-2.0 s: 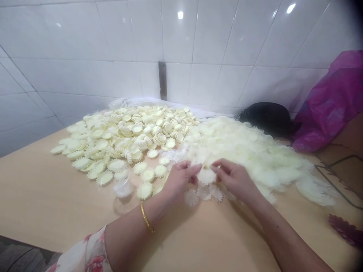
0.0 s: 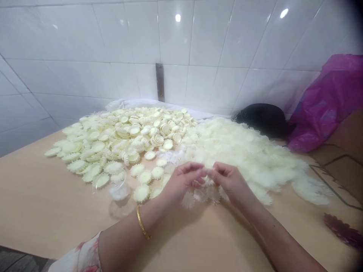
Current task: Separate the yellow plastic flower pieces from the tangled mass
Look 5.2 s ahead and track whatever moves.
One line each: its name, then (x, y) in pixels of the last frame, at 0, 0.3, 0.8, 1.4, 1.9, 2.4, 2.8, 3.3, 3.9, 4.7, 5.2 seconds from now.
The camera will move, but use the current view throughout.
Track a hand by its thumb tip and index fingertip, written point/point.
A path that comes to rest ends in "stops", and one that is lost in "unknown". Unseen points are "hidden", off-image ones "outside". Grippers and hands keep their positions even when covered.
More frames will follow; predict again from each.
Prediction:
left hand: (205, 171)/(204, 170) (204, 172)/(201, 167) (201, 169)/(194, 175) (203, 174)/(192, 176) (203, 175)/(199, 175) (197, 169)/(193, 170) (204, 177)/(201, 177) (203, 173)/(199, 175) (201, 173)/(201, 174) (200, 173)/(198, 174) (203, 178)/(200, 181)
right hand: (205, 171)/(219, 181) (203, 172)/(207, 181) (204, 171)/(206, 174) (202, 173)/(203, 175) (208, 171)/(208, 176) (209, 168)/(209, 171) (206, 175)/(204, 173) (210, 168)/(212, 176) (205, 177)/(205, 185) (204, 176)/(207, 183) (206, 175)/(204, 179)

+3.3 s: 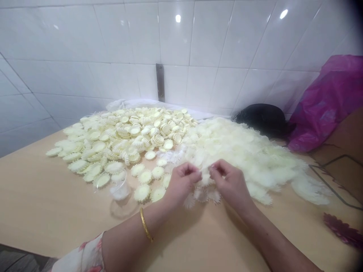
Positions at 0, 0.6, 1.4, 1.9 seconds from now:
right hand: (211, 168)/(212, 176) (206, 176)/(206, 184) (204, 176)/(207, 182) (206, 175)/(205, 179)

